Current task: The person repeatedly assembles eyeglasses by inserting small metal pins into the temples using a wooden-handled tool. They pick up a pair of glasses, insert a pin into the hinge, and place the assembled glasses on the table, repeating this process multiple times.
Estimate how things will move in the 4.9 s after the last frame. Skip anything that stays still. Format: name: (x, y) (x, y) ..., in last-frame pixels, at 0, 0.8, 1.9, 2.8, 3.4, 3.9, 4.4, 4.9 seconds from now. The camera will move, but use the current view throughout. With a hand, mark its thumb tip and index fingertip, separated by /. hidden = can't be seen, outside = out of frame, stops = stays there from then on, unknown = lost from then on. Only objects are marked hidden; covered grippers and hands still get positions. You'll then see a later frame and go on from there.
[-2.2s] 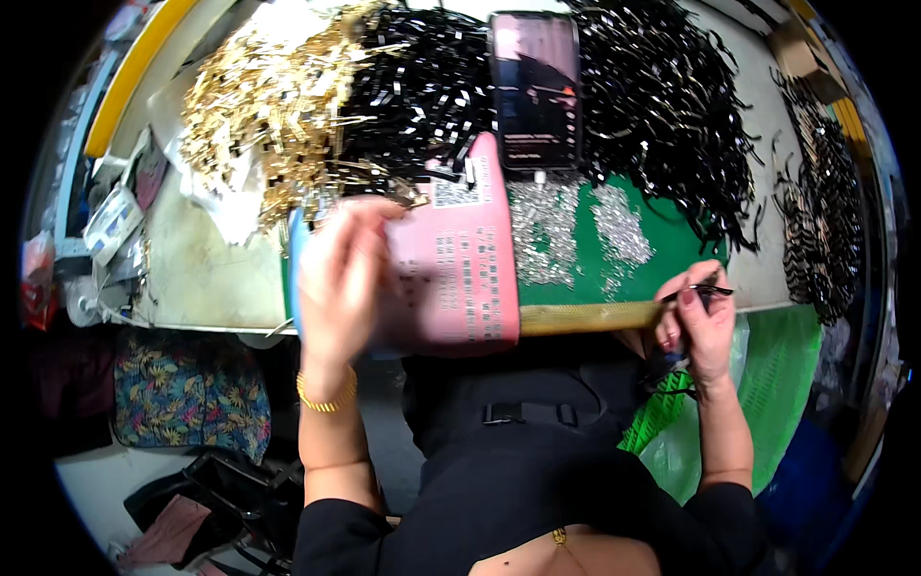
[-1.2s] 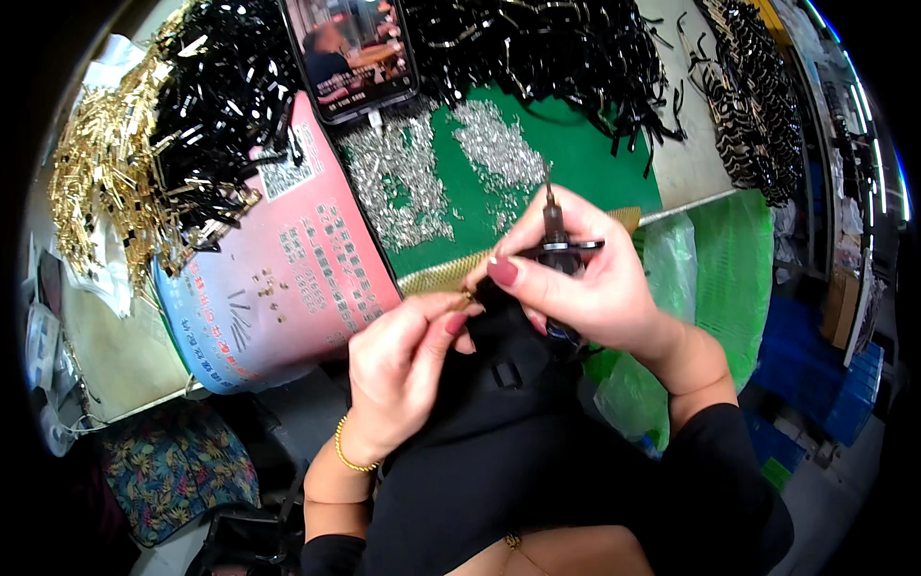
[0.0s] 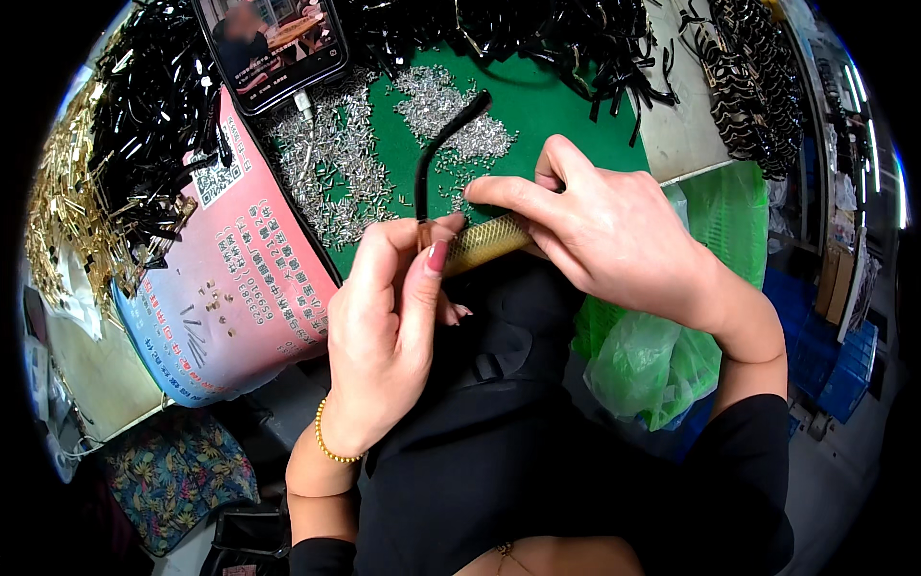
electric screwdriver: hidden (553, 309) hidden (560, 267) (521, 276) (522, 345) hidden hidden
black eyeglass temple: (436, 144) (418, 141) (147, 294) (275, 355) (409, 395) (436, 326) (464, 257) (400, 301)
black eyeglass temple: hidden hidden hidden (493, 258) (443, 291) (428, 211) (417, 144) (351, 187)
gold metal hinge piece: (424, 238) (396, 231) hidden hidden hidden hidden hidden hidden
gold metal hinge piece: hidden hidden hidden (211, 257) (402, 306) (473, 350) hidden hidden
left hand: (433, 251)/(440, 235) (405, 251)/(404, 216) (162, 312)/(153, 293) (219, 264)/(213, 254) (384, 330)/(394, 287) (423, 369)/(445, 334) (403, 228)/(403, 202) (364, 284)/(359, 260)
right hand: (543, 221)/(492, 189) (484, 269)/(429, 207) (224, 174)/(215, 154) (502, 300)/(491, 272) (456, 318)/(428, 286) (501, 375)/(512, 343) (533, 226)/(481, 189) (520, 224)/(463, 184)

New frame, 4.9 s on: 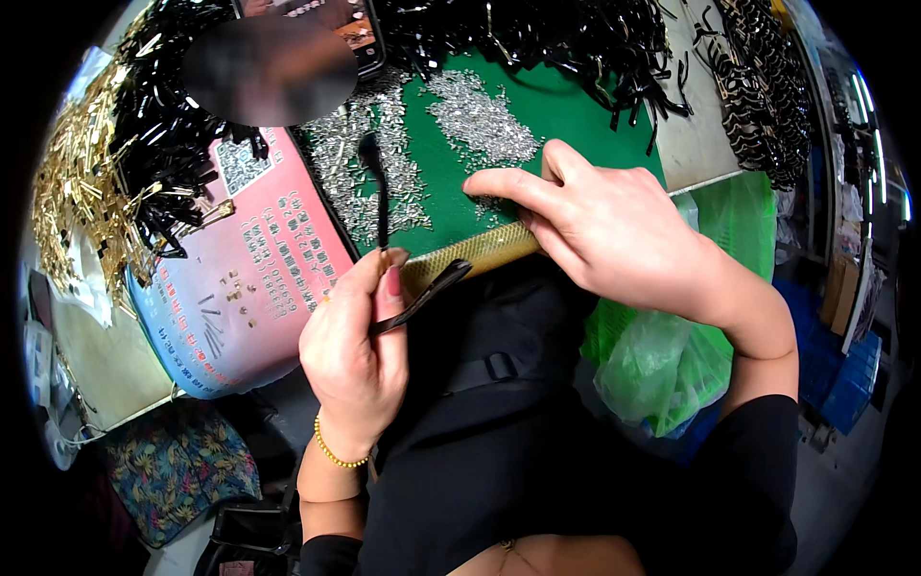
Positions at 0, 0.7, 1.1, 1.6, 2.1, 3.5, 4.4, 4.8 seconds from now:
electric screwdriver: hidden (565, 312) (571, 334) (613, 21) (397, 306) hidden hidden hidden
black eyeglass temple: (424, 298) (445, 296) (449, 293) (335, 253) hidden (291, 221) (294, 211) (296, 206)
black eyeglass temple: (380, 184) (404, 186) (415, 207) (251, 202) (164, 257) (191, 226) (213, 201) (224, 190)
black eyeglass frame: hidden hidden hidden hidden (350, 311) (353, 358) stops
gold metal hinge piece: hidden (396, 256) (401, 266) (314, 257) hidden hidden hidden hidden
left hand: (390, 280)/(386, 257) (398, 276)/(390, 242) (394, 279)/(390, 250) (328, 279)/(321, 229) (238, 288)/(248, 253) (299, 258)/(298, 233) (307, 254)/(303, 241) (310, 247)/(310, 244)
right hand: (542, 227)/(489, 187) (498, 301)/(428, 238) (478, 312)/(450, 260) (568, 31)/(626, 31) (347, 343)/(340, 317) (499, 288)/(400, 260) (450, 275)/(363, 259) (435, 261)/(345, 249)

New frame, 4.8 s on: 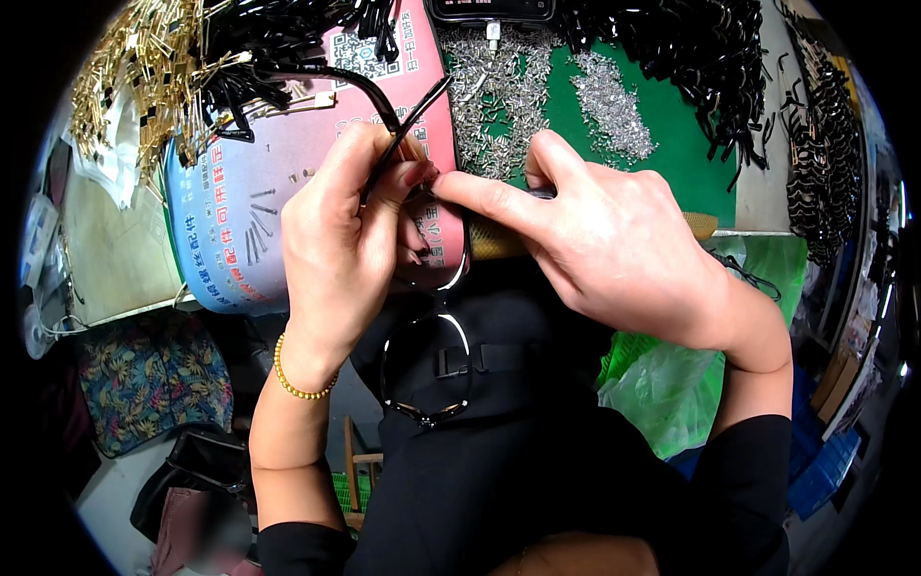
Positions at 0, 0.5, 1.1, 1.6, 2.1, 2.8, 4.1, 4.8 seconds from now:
electric screwdriver: hidden (626, 187) hidden hidden (641, 251) (609, 239) (649, 239) (664, 72)
black eyeglass temple: (410, 121) (421, 119) (255, 52) (188, 226) (227, 291) (312, 392) (262, 345) (96, 262)
black eyeglass temple: (338, 75) (354, 68) outside outside outside outside outside hidden
black eyeglass frame: (436, 300) (431, 299) (405, 174) (405, 174) (380, 123) (392, 125) (384, 140) (118, 270)
gold metal hinge piece: hidden (412, 149) (351, 31) (351, 31) outside outside (354, 2) hidden
left hand: (410, 168)/(413, 164) (412, 171)/(415, 161) (256, 67)/(237, 24) (276, 230)/(271, 205) (402, 267)/(396, 268) (398, 268)/(389, 258) (378, 249)/(360, 238) (212, 115)/(206, 107)
right hand: (537, 223)/(454, 181) (513, 204)/(462, 158) (618, 218)/(578, 170) (610, 221)/(553, 169) (541, 272)/(460, 217) (536, 264)/(450, 232) (536, 241)/(530, 202) (673, 86)/(673, 60)

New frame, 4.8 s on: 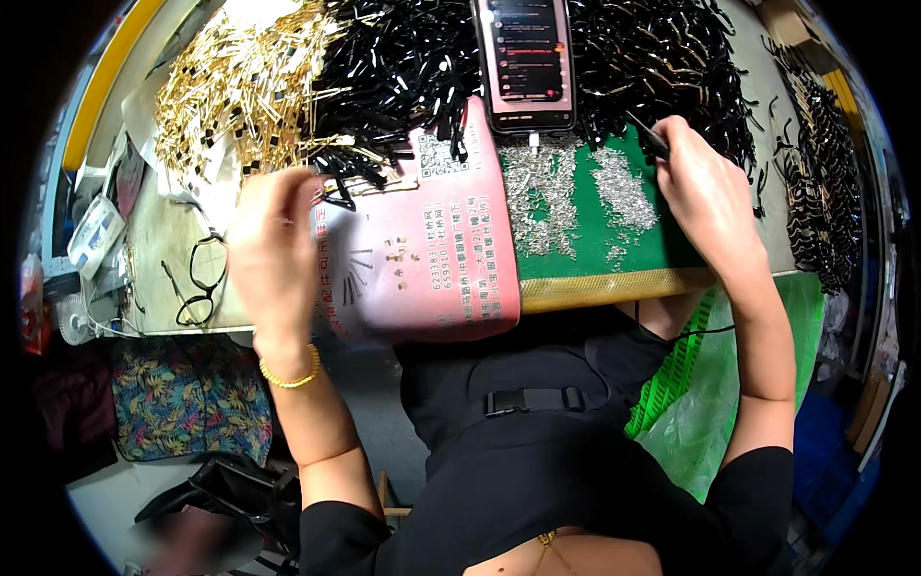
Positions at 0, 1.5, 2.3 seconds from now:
electric screwdriver: (662, 148) (661, 302) hidden
black eyeglass temple: hidden (660, 289) (606, 205)
gold metal hinge piece: hidden (580, 317) (577, 270)
left hand: (318, 182)/(313, 175) (574, 323)/(578, 313) (577, 283)/(580, 255)
right hand: (670, 159)/(667, 137) (608, 303)/(595, 290) (653, 285)/(625, 248)

